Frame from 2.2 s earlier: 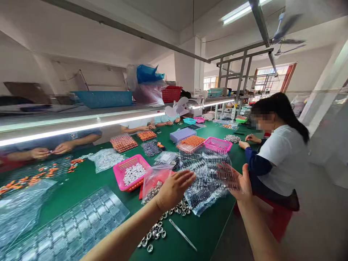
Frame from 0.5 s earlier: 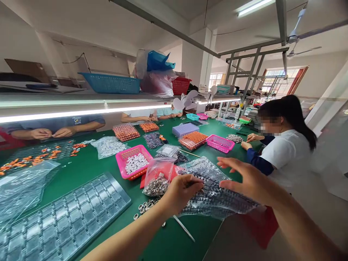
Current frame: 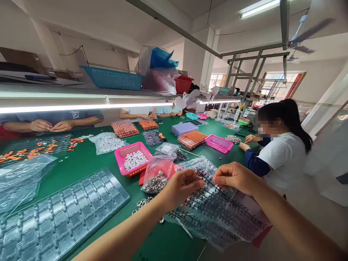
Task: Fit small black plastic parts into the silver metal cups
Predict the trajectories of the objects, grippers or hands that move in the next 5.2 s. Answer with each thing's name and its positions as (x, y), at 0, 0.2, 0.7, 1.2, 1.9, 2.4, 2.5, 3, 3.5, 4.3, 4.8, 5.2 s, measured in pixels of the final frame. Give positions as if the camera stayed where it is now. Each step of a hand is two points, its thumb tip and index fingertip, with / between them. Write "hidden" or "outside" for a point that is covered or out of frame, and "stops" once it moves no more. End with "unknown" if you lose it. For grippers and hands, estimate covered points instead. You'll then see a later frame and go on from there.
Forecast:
clear plastic sheet with strips of black parts: (217, 207) (220, 207) (207, 191) (205, 188) (208, 179) (198, 178) (198, 178) (203, 174) (188, 176) (182, 175) (180, 173) (185, 175)
left hand: (205, 183)/(198, 184) (202, 187)/(201, 187) (187, 172)/(185, 176) (181, 167)/(183, 168) (182, 175)/(181, 171) (186, 179)/(184, 176) (187, 181)/(184, 178) (200, 189)/(197, 179) (189, 167)/(185, 174) (177, 159)/(175, 167) (171, 154)/(168, 161) (177, 159)/(176, 168)
right hand: (213, 180)/(217, 185) (217, 173)/(220, 178) (240, 171)/(224, 163) (229, 170)/(228, 172) (235, 175)/(227, 168) (221, 188)/(219, 190) (217, 190)/(216, 191) (213, 182)/(213, 180) (188, 178)/(186, 176) (188, 171)/(188, 174) (196, 174)/(194, 172) (221, 162)/(215, 161)

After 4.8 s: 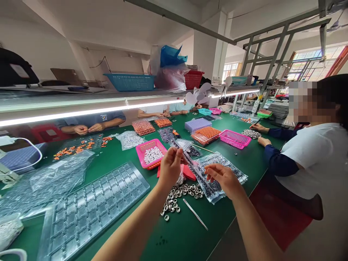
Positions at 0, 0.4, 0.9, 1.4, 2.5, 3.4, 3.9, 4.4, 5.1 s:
clear plastic sheet with strips of black parts: (193, 167) (197, 169) (200, 176) (199, 174) (197, 168) (202, 172) (204, 173) (205, 177) (202, 183)
left hand: (184, 149)/(181, 156) (190, 154)/(188, 163) (199, 159)/(194, 169) (201, 168)/(199, 173) (204, 169)/(202, 175) (200, 154)/(201, 153) (200, 154)/(202, 152) (204, 161)/(205, 155) (208, 173)/(206, 168)
right hand: (209, 169)/(207, 167) (235, 157)/(228, 156) (199, 169)/(200, 167) (200, 171)/(200, 169) (199, 181)/(205, 176) (210, 167)/(207, 165) (210, 161)/(208, 162) (208, 157)/(206, 160) (207, 165)/(209, 171)

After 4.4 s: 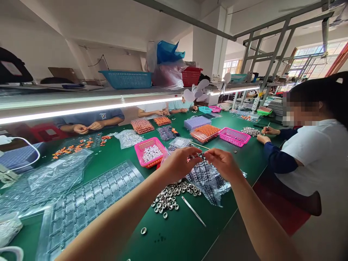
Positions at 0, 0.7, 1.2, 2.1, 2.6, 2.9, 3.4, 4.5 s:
clear plastic sheet with strips of black parts: (202, 175) (200, 180) (197, 177) (216, 145) (204, 167) (201, 169) (190, 173) (187, 167)
left hand: (201, 158)/(203, 153) (205, 171)/(203, 166) (201, 171)/(201, 164) (200, 161)/(202, 156) (208, 171)/(202, 164) (199, 169)/(198, 165) (187, 168)/(183, 169) (184, 169)/(186, 171)
right hand: (205, 154)/(204, 158) (205, 162)/(206, 169) (204, 168)/(203, 163) (227, 123)/(226, 128) (208, 148)/(207, 153) (204, 152)/(202, 154) (212, 171)/(210, 170) (204, 172)/(203, 175)

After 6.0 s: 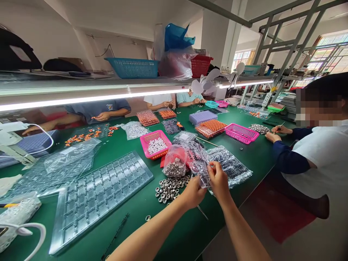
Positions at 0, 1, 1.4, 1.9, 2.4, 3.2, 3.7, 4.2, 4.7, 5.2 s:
clear plastic sheet with strips of black parts: (197, 159) (209, 169) (209, 169) (212, 170) (207, 168) (210, 144) (162, 124) (135, 125) (90, 170) (51, 207)
left hand: (206, 186)/(209, 188) (204, 180)/(204, 183) (202, 181)/(200, 186) (206, 172)/(202, 178) (191, 160)/(191, 164) (188, 167)/(188, 170) (138, 211)/(140, 212) (54, 254)/(71, 246) (11, 243)/(22, 232) (26, 177)/(40, 163)
right hand: (210, 166)/(209, 164) (212, 170)/(211, 167) (205, 185)/(204, 176) (203, 180)/(204, 171) (226, 201)/(228, 186) (226, 119)/(225, 122) (179, 94)/(183, 99) (133, 86)/(143, 98) (90, 119)/(105, 123) (53, 151)/(78, 154)

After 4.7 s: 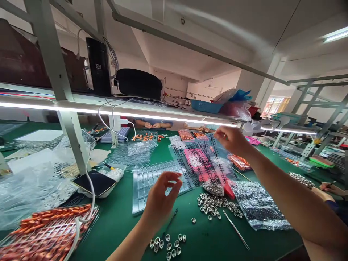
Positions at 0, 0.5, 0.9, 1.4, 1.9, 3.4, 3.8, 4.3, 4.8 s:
clear plastic sheet with strips of black parts: (202, 161) (199, 171) (203, 178) (199, 182) (206, 186) (242, 168) (251, 182) (251, 189) (252, 191)
left hand: (180, 181)/(178, 179) (196, 155)/(196, 150) (199, 151)/(200, 154) (193, 155)/(194, 158) (197, 158)/(198, 161) (270, 186)/(261, 178) (269, 187)/(269, 188) (259, 189)/(257, 192) (255, 192)/(254, 194)
right hand: (214, 136)/(216, 140) (207, 147)/(209, 151) (215, 163)/(215, 159) (209, 164)/(207, 164) (214, 165)/(213, 168) (256, 166)/(256, 173) (271, 188)/(265, 183) (260, 206)/(260, 191) (258, 205)/(257, 191)

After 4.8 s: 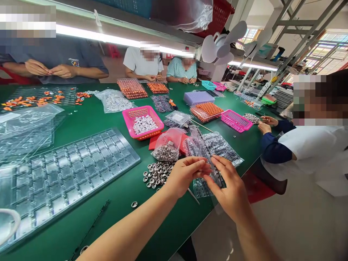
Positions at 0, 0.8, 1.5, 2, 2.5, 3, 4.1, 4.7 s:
clear plastic sheet with strips of black parts: (204, 159) (200, 162) (201, 165) (201, 168) (200, 169) (202, 172) (206, 175) (202, 175)
left hand: (207, 162)/(207, 161) (204, 165)/(204, 164) (209, 174)/(208, 176) (211, 179)/(210, 182) (212, 183)/(212, 186) (212, 188)/(213, 191) (213, 183)/(213, 185) (212, 185)/(210, 184)
right hand: (209, 174)/(211, 159) (209, 175)/(208, 172) (213, 182)/(210, 180) (214, 184)/(210, 182) (215, 185)/(212, 187) (217, 189)/(217, 195) (216, 179)/(217, 186) (215, 186)/(211, 187)

